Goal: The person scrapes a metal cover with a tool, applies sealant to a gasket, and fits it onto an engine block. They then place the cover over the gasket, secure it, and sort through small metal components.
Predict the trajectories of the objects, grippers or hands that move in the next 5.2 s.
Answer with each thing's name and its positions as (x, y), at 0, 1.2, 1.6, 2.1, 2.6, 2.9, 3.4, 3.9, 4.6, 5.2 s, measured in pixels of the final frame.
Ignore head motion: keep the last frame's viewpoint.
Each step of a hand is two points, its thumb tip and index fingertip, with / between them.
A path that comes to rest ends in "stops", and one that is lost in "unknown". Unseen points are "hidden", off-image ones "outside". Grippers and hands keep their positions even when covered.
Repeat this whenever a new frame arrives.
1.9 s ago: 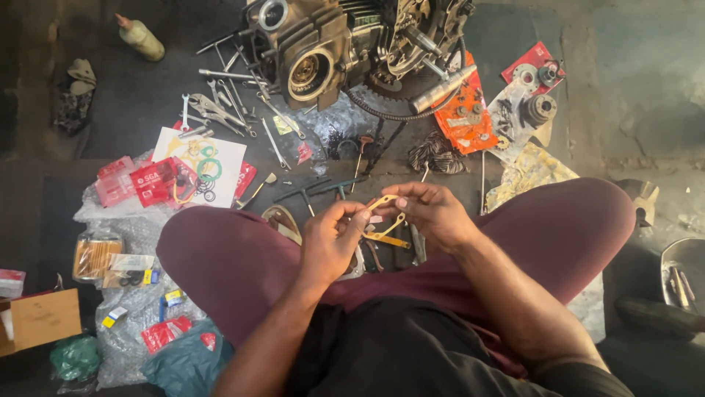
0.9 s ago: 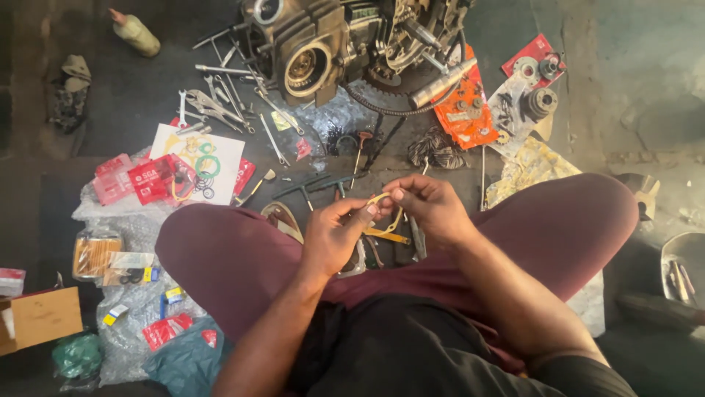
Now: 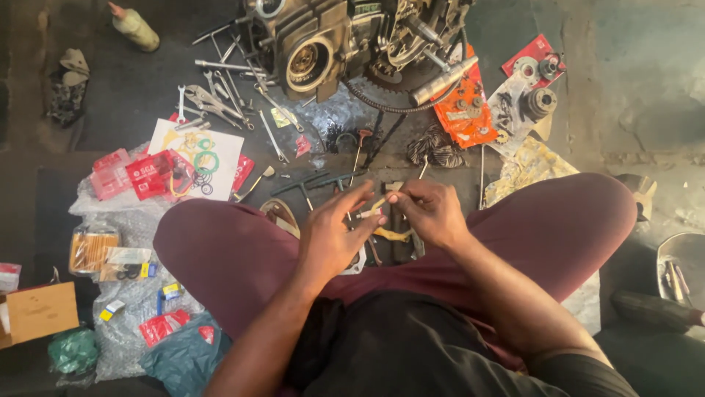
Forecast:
yellow and green gasket: (383, 216) (390, 213) (391, 220) (388, 220) (386, 213) (387, 210) (390, 202) (391, 187) (385, 193) (382, 193)
finned metal cover: (354, 259) (361, 253) (359, 258) (352, 255) (354, 250) (354, 250) (357, 246) (367, 257) (352, 260) (340, 245)
left hand: (380, 216)/(369, 188) (383, 201)/(379, 200) (382, 211)/(382, 205) (375, 204)/(374, 207) (370, 198)/(372, 201) (368, 196)/(371, 200) (368, 191)/(371, 197) (398, 212)/(395, 199) (387, 215)/(388, 220) (374, 197)/(371, 187)
right hand: (393, 198)/(396, 200) (399, 207)/(393, 203) (398, 206)/(399, 204) (408, 201)/(401, 192) (408, 198)/(403, 190) (412, 189)/(403, 192) (411, 196)/(408, 195) (411, 190)/(405, 192) (402, 190)/(402, 163) (394, 170)/(400, 167)

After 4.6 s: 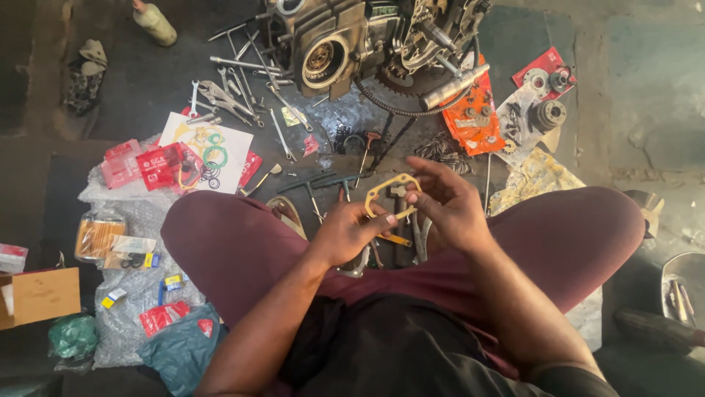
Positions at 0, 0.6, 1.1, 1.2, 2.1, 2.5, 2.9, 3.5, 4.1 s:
yellow and green gasket: (392, 197) (390, 197) (384, 166) (383, 166) (319, 83) (329, 70) (322, 66) (319, 66) (304, 67)
finned metal cover: (355, 261) (344, 246) (337, 229) (337, 230) (322, 171) (334, 145) (328, 140) (325, 136) (321, 157)
left hand: (393, 219)/(392, 224) (381, 200)/(379, 190) (358, 174)/(368, 171) (354, 174)/(366, 171) (308, 104)/(312, 98) (322, 84)/(318, 72) (314, 83)/(312, 73) (309, 79)/(304, 68) (321, 103)/(315, 91)
right hand: (410, 195)/(411, 168) (402, 174)/(408, 172) (408, 168)/(410, 148) (409, 163)/(409, 147) (331, 58)/(317, 36) (303, 33)/(302, 23) (300, 26)/(300, 20) (303, 42)/(296, 27) (322, 58)/(302, 46)

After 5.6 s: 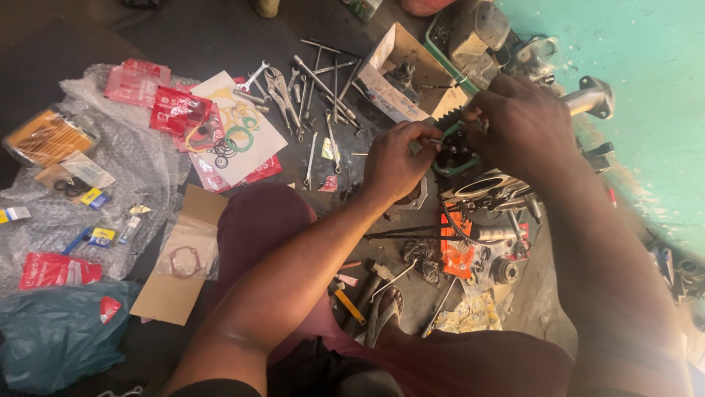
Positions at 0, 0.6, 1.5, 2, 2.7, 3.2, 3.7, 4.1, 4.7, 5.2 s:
yellow and green gasket: (455, 149) (461, 148) (463, 146) (466, 148) (493, 137) stops
finned metal cover: (410, 194) (410, 193) (406, 199) (404, 210) (416, 196) (457, 215) (474, 237) (479, 239) (472, 217) (460, 147)
left hand: (435, 146)/(437, 135) (434, 144)/(448, 125) (438, 155)/(443, 133) (445, 174)/(447, 131) (419, 141)/(420, 155) (450, 207)/(443, 174) (466, 248)/(471, 188) (475, 262)/(487, 198) (455, 244)/(482, 183) (459, 175)/(457, 120)
right hand: (471, 129)/(476, 117) (492, 132)/(474, 118) (499, 136)/(487, 115) (498, 159)/(487, 127) (421, 206)/(453, 194) (463, 238)/(494, 207) (462, 273)/(524, 236) (457, 275)/(525, 240) (465, 258)/(524, 214) (497, 242)/(544, 201)

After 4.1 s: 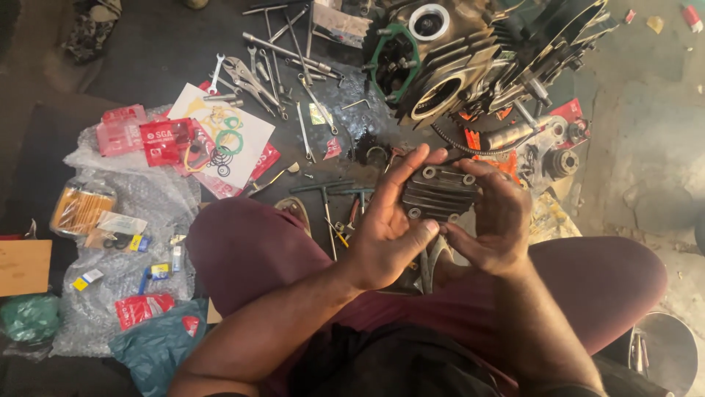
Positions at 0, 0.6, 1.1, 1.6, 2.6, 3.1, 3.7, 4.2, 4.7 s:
finned metal cover: (439, 194) (413, 178) (378, 99) (383, 94) (382, 93) (382, 99) (380, 88) (376, 111) (367, 101)
motorcycle engine block: (485, 57) (485, 57) (485, 57) (485, 57) (484, 68) (487, 70) (479, 74) (470, 91) (454, 94)
left hand: (434, 226)/(424, 148) (410, 212)/(392, 144) (392, 130)/(360, 70) (399, 130)/(363, 70) (395, 129)/(363, 78) (390, 130)/(364, 91) (350, 100)/(352, 69) (401, 151)/(364, 72) (389, 154)/(345, 63)
right hand: (442, 233)/(493, 176) (436, 218)/(468, 153) (456, 193)/(491, 124) (464, 159)/(497, 111) (453, 126)/(476, 75) (458, 139)/(471, 82) (472, 143)/(490, 115) (421, 160)/(454, 113) (418, 167)/(452, 126)

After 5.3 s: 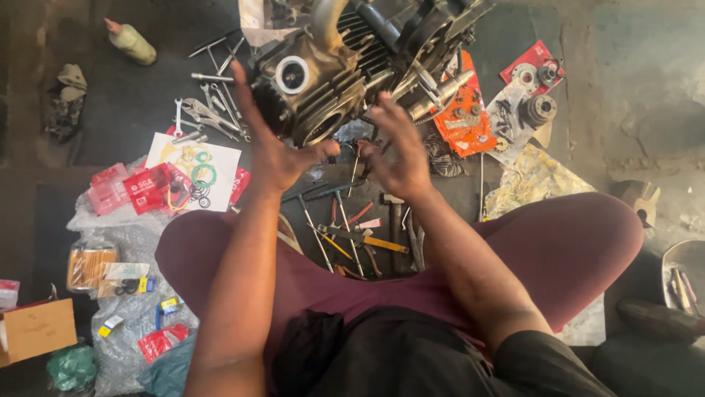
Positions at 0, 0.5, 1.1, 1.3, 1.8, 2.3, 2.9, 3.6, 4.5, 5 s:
finned metal cover: (270, 105) (260, 96) (308, 136) (306, 130) (298, 127) (286, 124) (294, 116) (297, 118) (304, 130) (339, 144)
motorcycle engine block: (361, 61) (356, 49) (380, 59) (373, 54) (372, 52) (368, 58) (374, 61) (372, 55) (375, 58) (396, 60)
left hand: (332, 157)/(231, 72) (321, 112)/(230, 65) (368, 150)/(263, 102) (367, 157)/(259, 95) (351, 143)/(257, 91) (343, 142)/(249, 97) (282, 135)/(244, 82) (344, 141)/(250, 76) (358, 154)/(261, 86) (387, 165)/(294, 99)
right hand: (376, 142)/(386, 112) (404, 125)/(446, 89) (405, 122)/(450, 96) (406, 125)/(438, 99) (400, 124)/(440, 94) (397, 118)/(433, 90) (439, 124)/(461, 100) (405, 108)/(434, 83) (426, 113)/(464, 98) (429, 125)/(487, 95)

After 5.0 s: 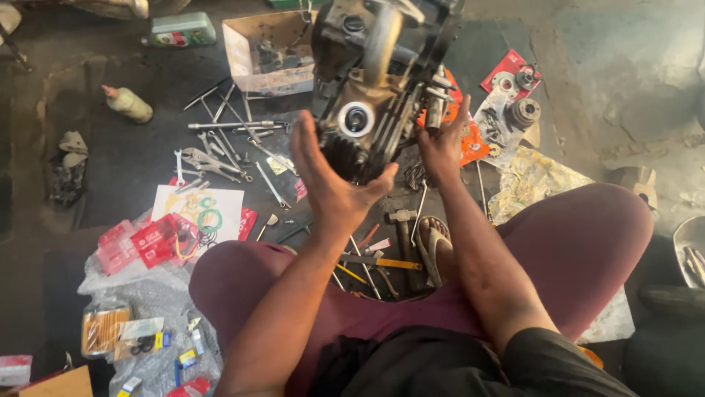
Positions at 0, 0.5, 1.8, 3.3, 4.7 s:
finned metal cover: (346, 157) (360, 155) (313, 123) hidden hidden
motorcycle engine block: (382, 75) (396, 71) (341, 97) stops
orange plastic packet with small parts: (465, 130) (465, 130) (465, 130) (446, 96) (445, 113)
left hand: (396, 169)/(304, 118) (402, 179)/(308, 119) (323, 292)/(315, 274) (408, 203)/(398, 202) (412, 212)/(402, 212)
right hand: (423, 131)/(475, 96) (430, 137)/(469, 103) (360, 309)/(343, 271) (442, 137)/(449, 142) (467, 101)/(464, 99)

